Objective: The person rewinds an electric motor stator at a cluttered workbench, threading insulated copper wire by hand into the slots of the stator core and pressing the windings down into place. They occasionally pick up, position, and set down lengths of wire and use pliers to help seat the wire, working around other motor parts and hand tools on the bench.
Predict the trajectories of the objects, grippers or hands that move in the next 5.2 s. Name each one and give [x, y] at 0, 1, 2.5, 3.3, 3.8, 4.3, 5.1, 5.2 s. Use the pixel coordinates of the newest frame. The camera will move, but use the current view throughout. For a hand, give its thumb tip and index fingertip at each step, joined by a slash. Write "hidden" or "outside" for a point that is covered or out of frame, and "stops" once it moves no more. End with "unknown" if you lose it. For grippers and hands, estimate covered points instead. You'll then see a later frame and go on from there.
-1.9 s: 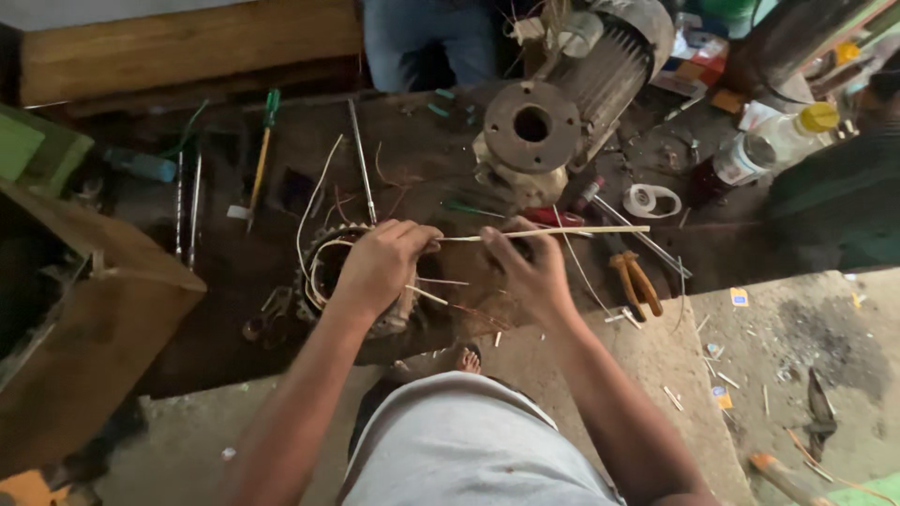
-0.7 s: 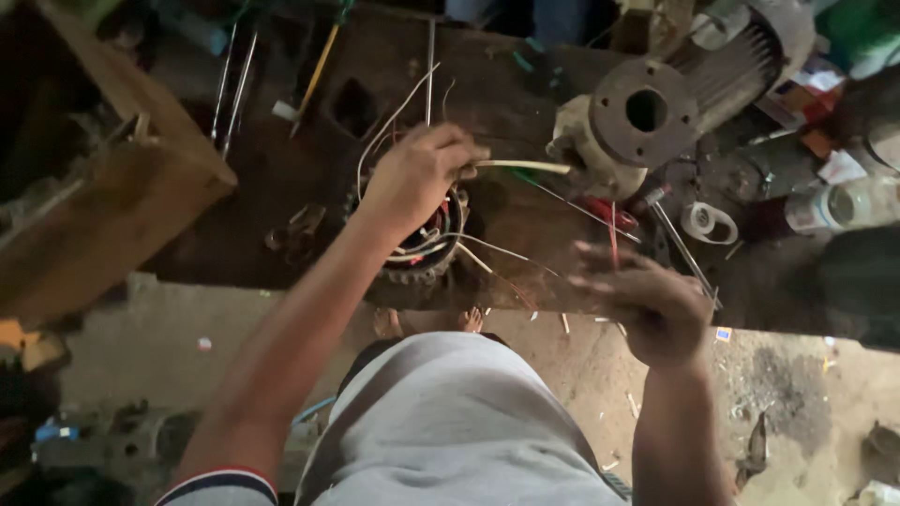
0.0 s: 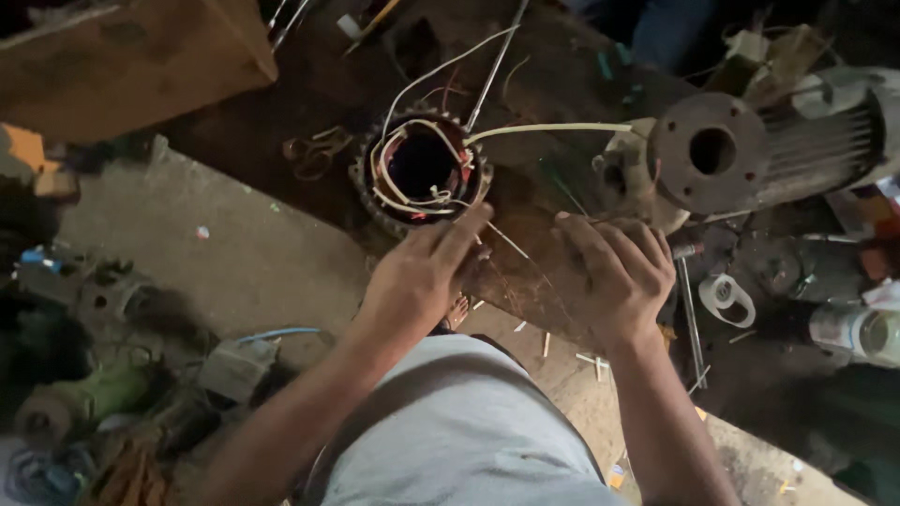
left hand: [467, 268]/[478, 223] [462, 251]/[485, 215] [486, 283]/[484, 248] [498, 275]/[496, 257] [494, 271]/[502, 258] [479, 265]/[487, 260] [477, 264]/[488, 269] [468, 264]/[480, 269]
right hand: [564, 230]/[568, 217] [534, 235]/[538, 222] [543, 183]/[543, 172] [518, 188]/[513, 178] [512, 184]/[509, 173] [496, 194]/[491, 182] [483, 200]/[482, 191] [484, 198]/[484, 189]

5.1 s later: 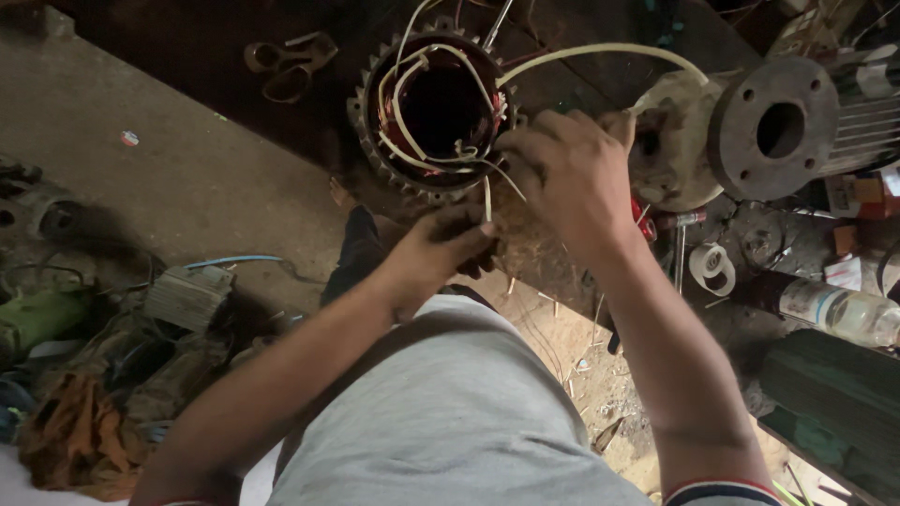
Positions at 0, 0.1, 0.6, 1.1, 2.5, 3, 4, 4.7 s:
round motor stator with windings: [435, 110] [435, 109] [435, 109] [434, 109] [434, 150] [430, 133] [420, 131] [421, 127]
long cream insulating sleeve: [602, 48] [602, 48] [602, 48] [602, 48] [614, 148] [489, 150] [473, 170] [469, 179]
left hand: [488, 228]/[497, 232] [478, 228]/[489, 232] [473, 229]/[488, 233] [483, 207]/[496, 209] [578, 170]/[606, 111] [501, 139]/[500, 107] [489, 152]/[486, 124] [477, 116]/[470, 85]
right hand: [507, 156]/[507, 144] [508, 154]/[508, 141] [515, 156]/[510, 140] [506, 163]/[502, 149] [480, 242]/[479, 225] [531, 325]/[527, 319] [605, 355]/[584, 352] [595, 371]/[575, 368]

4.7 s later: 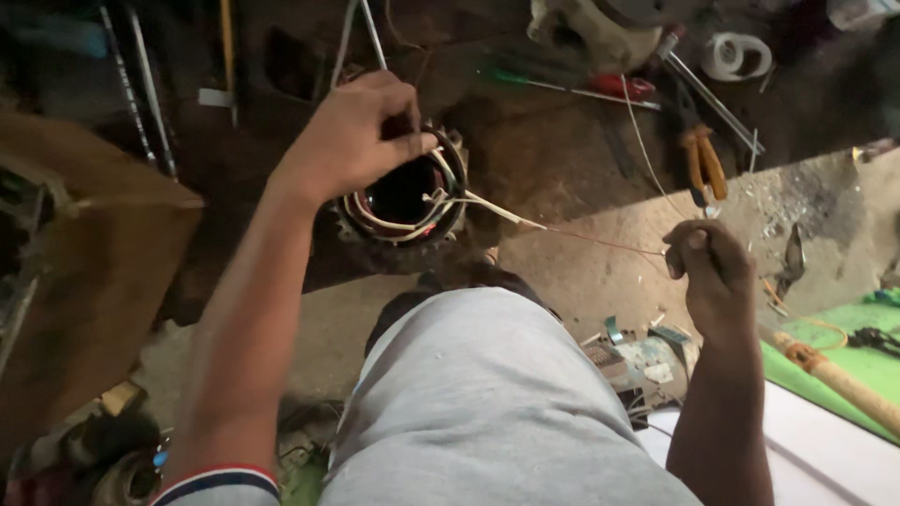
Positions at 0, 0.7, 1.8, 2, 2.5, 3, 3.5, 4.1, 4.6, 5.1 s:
round motor stator with windings: [402, 194] [402, 197] [408, 173] stops
left hand: [431, 145]/[408, 128] [424, 131]/[407, 126] [305, 173]/[294, 158] [304, 168]/[299, 153] [379, 165]/[382, 147] [370, 156]/[374, 136] [367, 153]/[370, 132] [438, 216]/[412, 216] [445, 197]/[417, 226] [459, 204]/[455, 181]
right hand: [697, 231]/[677, 242] [644, 260]/[699, 237] [652, 236]/[669, 163] [690, 160]/[725, 104] [626, 189]/[628, 157] [517, 206]/[506, 167] [533, 193]/[522, 168] [566, 198]/[562, 182] [555, 224]/[557, 211] [543, 210]/[542, 191]

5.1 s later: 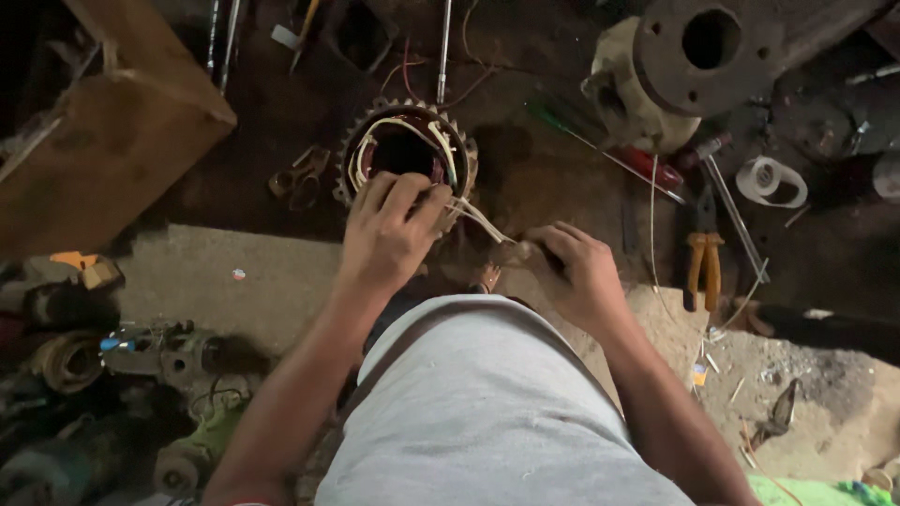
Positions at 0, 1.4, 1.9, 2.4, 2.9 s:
open cardboard box: [96, 126] [96, 126] [96, 126] outside outside
left hand: [444, 212]/[446, 189] [350, 300]/[320, 274] [233, 257]/[204, 237] [72, 199]/[23, 189] [145, 261]/[115, 239]
right hand: [519, 249]/[525, 232] [612, 250]/[616, 240] [644, 221]/[667, 205] [450, 223]/[457, 199] [185, 205]/[162, 184]

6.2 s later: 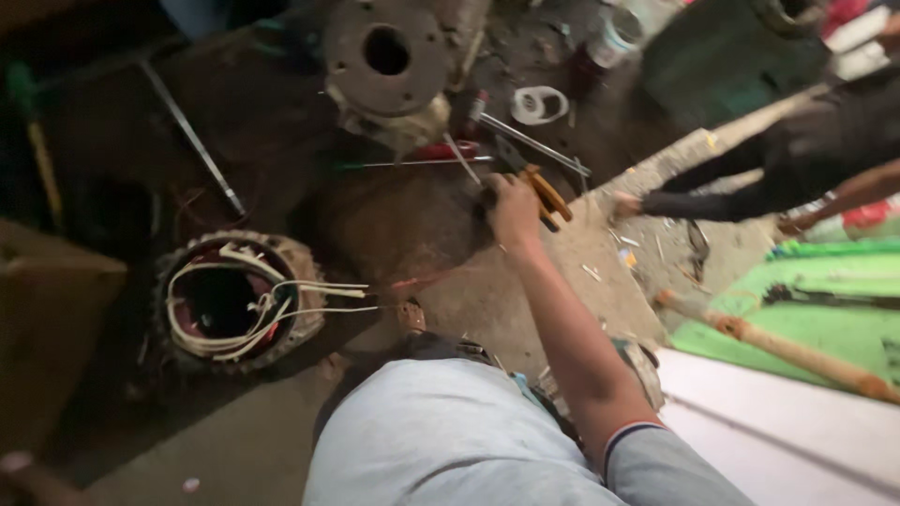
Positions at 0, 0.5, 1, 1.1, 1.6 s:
thin white cord: [471, 171] [418, 211] [382, 324] [373, 337] [330, 347]
right hand: [488, 199]/[485, 175] [500, 228]/[496, 214] [443, 311]/[425, 299] [430, 318]/[416, 309] [402, 335]/[388, 324]

